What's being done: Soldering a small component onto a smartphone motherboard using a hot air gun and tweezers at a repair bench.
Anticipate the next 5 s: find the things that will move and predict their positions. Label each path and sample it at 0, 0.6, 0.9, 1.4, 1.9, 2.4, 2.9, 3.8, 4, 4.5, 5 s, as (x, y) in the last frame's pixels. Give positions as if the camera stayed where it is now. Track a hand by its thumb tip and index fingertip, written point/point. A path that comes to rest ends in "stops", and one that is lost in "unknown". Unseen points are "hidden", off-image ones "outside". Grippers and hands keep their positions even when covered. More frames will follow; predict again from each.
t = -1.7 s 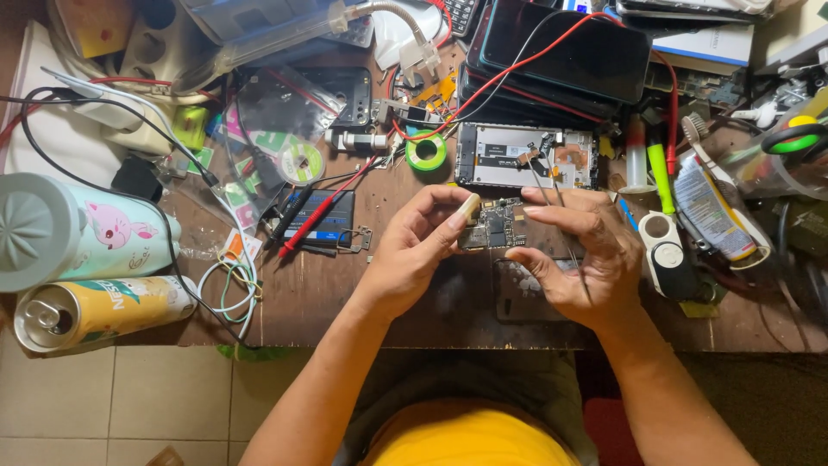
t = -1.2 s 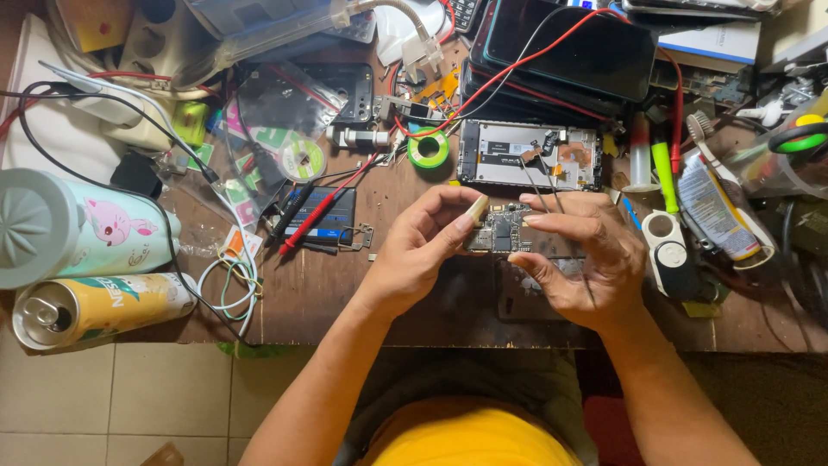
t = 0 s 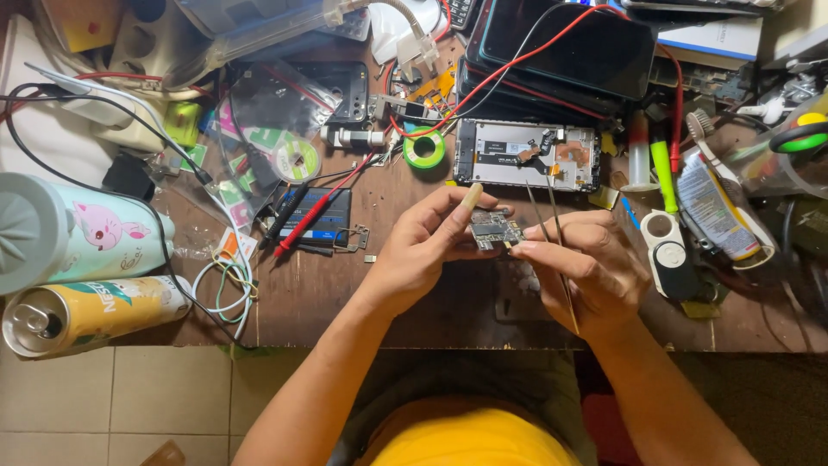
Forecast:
smartphone motherboard: (495, 228) (497, 231) (486, 230) (483, 233) (504, 231) (506, 223) (504, 236) (508, 222) (506, 222) (510, 215) (510, 216)
metal tweezers: (558, 259) (558, 258) (552, 272) (542, 278) (571, 252) (560, 260) (556, 236) (555, 242) (553, 241) (570, 237) (567, 242)
left hand: (463, 205)/(487, 196) (468, 206)/(498, 203) (465, 201)/(496, 195) (466, 200)/(497, 193) (474, 214)/(489, 199) (496, 263)/(492, 179) (479, 238)/(506, 194) (480, 222)/(491, 195) (483, 231)/(488, 195) (474, 222)/(491, 185) (470, 221)/(491, 181)
right hand: (522, 242)/(520, 249) (526, 236)/(516, 246) (527, 251)/(506, 265) (522, 262)/(497, 274) (534, 233)/(536, 239) (543, 250)/(523, 251) (527, 231)/(529, 223) (533, 223)/(524, 225) (532, 226)/(523, 227) (541, 222)/(538, 224) (542, 226)/(532, 230)

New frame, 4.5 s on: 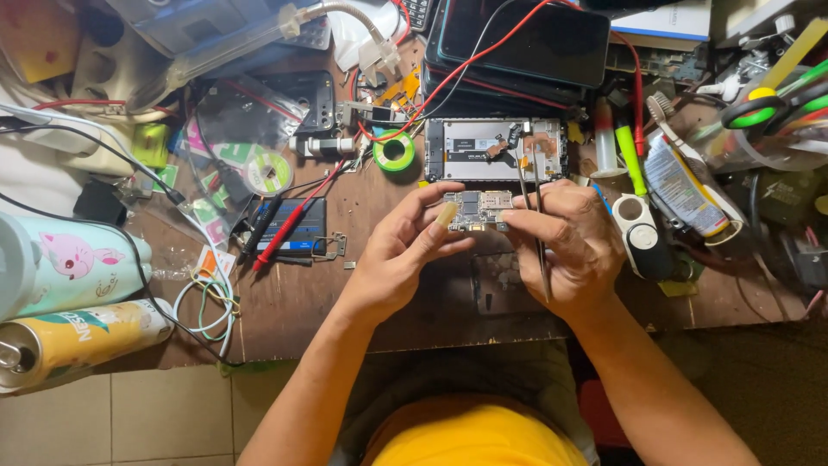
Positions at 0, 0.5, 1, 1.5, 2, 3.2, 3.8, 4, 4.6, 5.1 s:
metal tweezers: (536, 227) (533, 232) (531, 231) (529, 231) (529, 231) (533, 226) (520, 223) stops
left hand: (443, 219)/(459, 181) (440, 219)/(458, 177) (440, 216)/(458, 176) (439, 216)/(456, 171) (438, 216)/(455, 171) (433, 205)/(443, 230) stops
right hand: (507, 214)/(503, 216) (508, 218)/(498, 223) (504, 219)/(497, 223) (504, 218)/(496, 223) (505, 218)/(498, 223) (486, 242)/(506, 188) (475, 245)/(493, 189) stops

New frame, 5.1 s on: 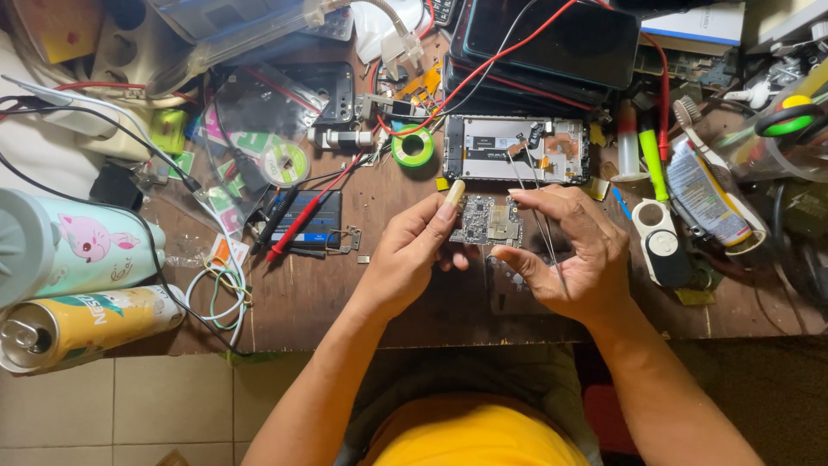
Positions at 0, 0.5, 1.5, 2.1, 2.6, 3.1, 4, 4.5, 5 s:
smartphone motherboard: (486, 220) (487, 220) (494, 239) (491, 239) (496, 248) (491, 232) (486, 231) (480, 238) (480, 241)
metal tweezers: (543, 227) (544, 227) (559, 263) (596, 242) (584, 225) (566, 236) (570, 245) (580, 255) (580, 255)
flux syringe with orange tip: (627, 142) (627, 142) (627, 142) (627, 142) (627, 142) (627, 142) (627, 142) (624, 142) (636, 170)
left hand: (453, 202)/(464, 231) (453, 203)/(465, 232) (474, 212)/(481, 217) (478, 212)/(486, 219) (501, 275)/(484, 218) (481, 245)/(486, 207) (479, 258)/(480, 216) (478, 255)/(470, 214) (480, 251)/(475, 213)
right hand: (496, 247)/(517, 190) (497, 247)/(517, 191) (501, 288)/(531, 223) (582, 237)/(575, 210) (579, 237)/(566, 220) (576, 231)/(565, 222) (575, 239)/(576, 225) (600, 173)/(640, 151) (653, 201)/(685, 185)

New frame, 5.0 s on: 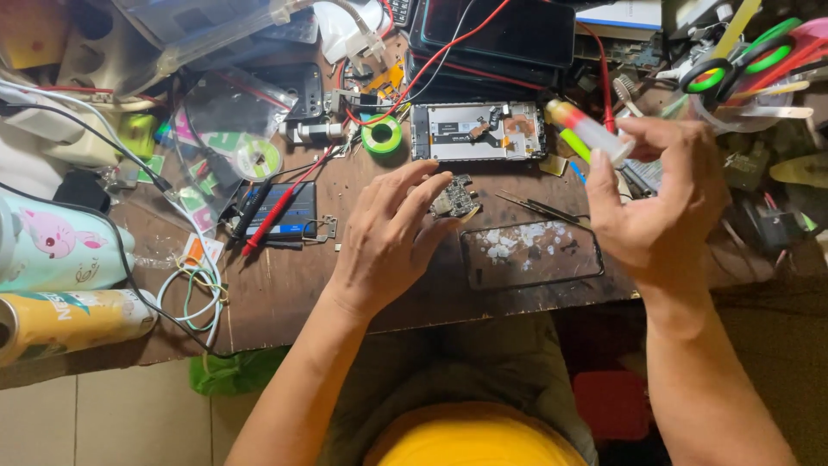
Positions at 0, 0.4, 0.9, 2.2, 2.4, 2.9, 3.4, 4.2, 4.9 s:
smartphone motherboard: (453, 198) (452, 207) (452, 207) (452, 207) (452, 207) (453, 208) (451, 208) (457, 213) (459, 215)
flux syringe with orange tip: (589, 131) (476, 229) (395, 179) (475, 188) (474, 176) (513, 175) (526, 167) (497, 178) (493, 179)
green-handled screwdriver: (577, 145) (577, 145) (579, 146) (519, 148) (503, 161) (538, 135) (581, 122) (543, 127) (537, 128)
left hand: (454, 217)/(446, 177) (463, 220)/(465, 201) (409, 190)/(408, 158) (485, 198)/(482, 176) (488, 195)/(475, 175) (482, 226)/(466, 163) (442, 223)/(431, 201) (458, 233)/(430, 214) (463, 237)/(448, 212)
right hand: (606, 151)/(630, 130) (456, 256)/(478, 212) (574, 150)/(595, 143) (495, 154)/(537, 111) (552, 163)/(670, 101) (562, 107)/(533, 96) (615, 96)/(596, 108) (588, 94)/(548, 110) (577, 94)/(542, 115)

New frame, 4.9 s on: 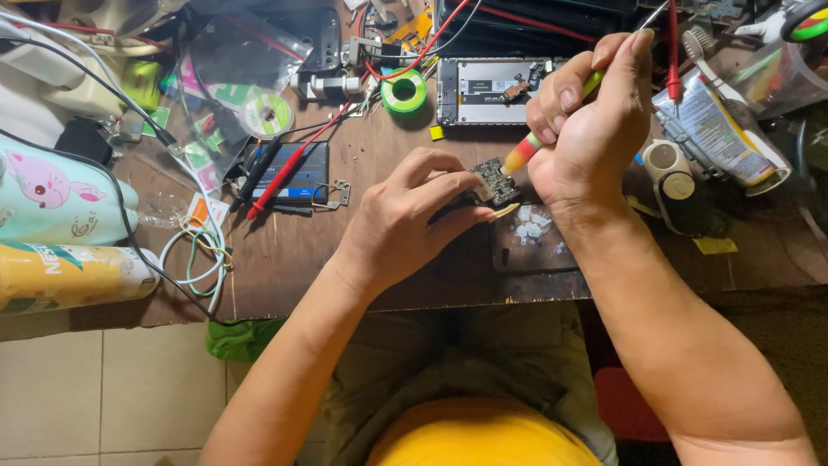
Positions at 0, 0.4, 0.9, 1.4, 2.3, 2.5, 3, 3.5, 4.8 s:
flux syringe with orange tip: (530, 145) (526, 146) (527, 147) (523, 147) (521, 152) (513, 154) (507, 156) (509, 156) (534, 156)
green-handled screwdriver: (590, 83) (586, 85) (585, 85) (578, 91) (580, 93) (568, 96) (560, 95) (564, 98) (597, 97)
right hand: (646, 39)/(599, 66) (640, 37)/(594, 66) (641, 37)/(595, 66) (635, 45)/(586, 73) (640, 46)/(591, 76) (625, 49)/(576, 79) (615, 45)/(569, 76) (620, 48)/(570, 81) (659, 51)/(608, 82)

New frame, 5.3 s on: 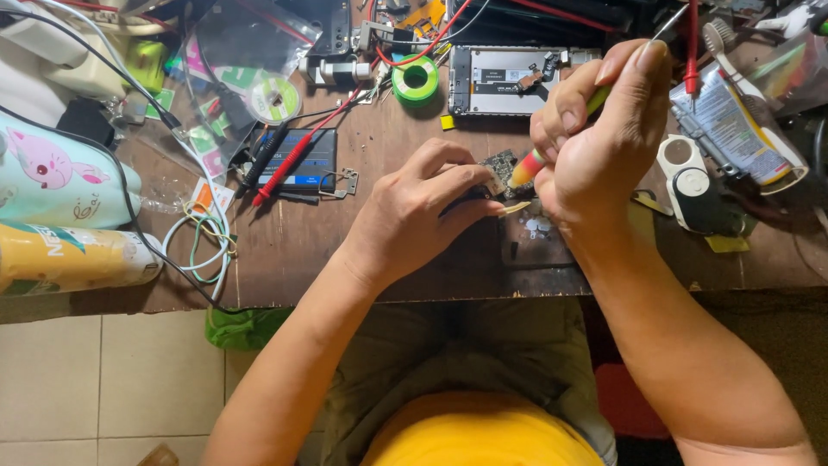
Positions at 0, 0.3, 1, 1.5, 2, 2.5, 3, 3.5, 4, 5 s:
flux syringe with orange tip: (534, 160) (537, 159) (536, 159) (531, 159) (528, 158) (538, 156) (537, 162) (532, 136) (519, 143) (523, 143)
green-handled screwdriver: (596, 98) (603, 96) (599, 99) (593, 100) (588, 99) (604, 95) (596, 105) (595, 75) (568, 83) (581, 84)
right hand: (659, 53)/(606, 81) (664, 50)/(611, 78) (658, 54)/(607, 80) (659, 52)/(603, 79) (651, 53)/(595, 80) (666, 46)/(612, 78) (655, 59)/(601, 87) (666, 26)/(605, 57) (625, 28)/(576, 63) (637, 32)/(593, 62)

